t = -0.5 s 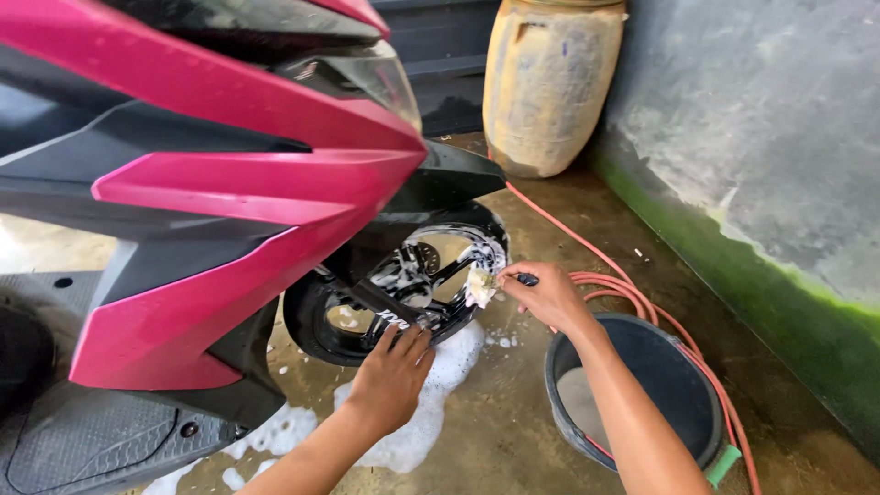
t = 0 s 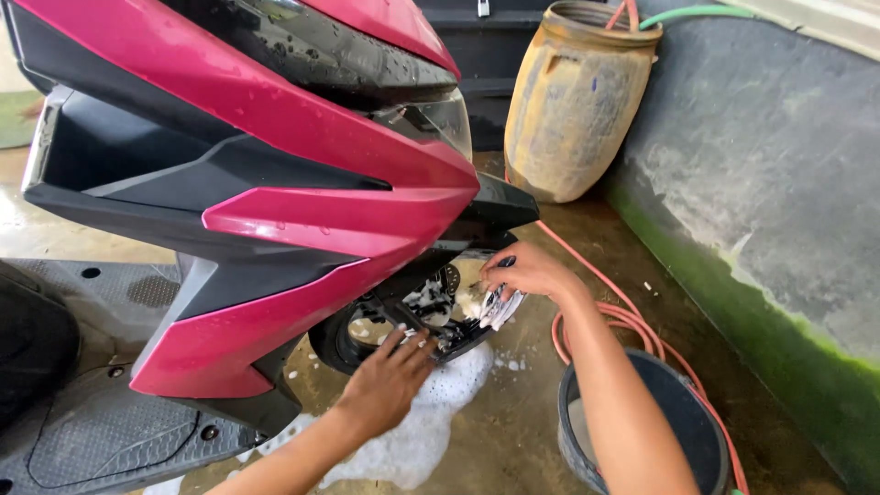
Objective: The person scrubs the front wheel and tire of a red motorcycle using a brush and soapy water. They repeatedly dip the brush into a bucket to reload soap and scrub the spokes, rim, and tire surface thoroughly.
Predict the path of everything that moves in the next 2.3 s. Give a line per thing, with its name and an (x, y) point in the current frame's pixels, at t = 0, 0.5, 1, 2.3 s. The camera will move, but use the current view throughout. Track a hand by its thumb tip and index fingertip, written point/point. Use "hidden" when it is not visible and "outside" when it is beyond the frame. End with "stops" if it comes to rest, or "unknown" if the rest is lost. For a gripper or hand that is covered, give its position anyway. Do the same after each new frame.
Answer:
black-handled scrub brush: (483, 286) (484, 308) (466, 306) (462, 315)
left hand: (410, 395)/(431, 359) (406, 404)/(418, 360) (384, 391)/(410, 350) (391, 370)/(417, 333)
right hand: (489, 281)/(484, 283) (494, 310)/(493, 310) (480, 313)/(471, 305) (481, 325)/(466, 316)

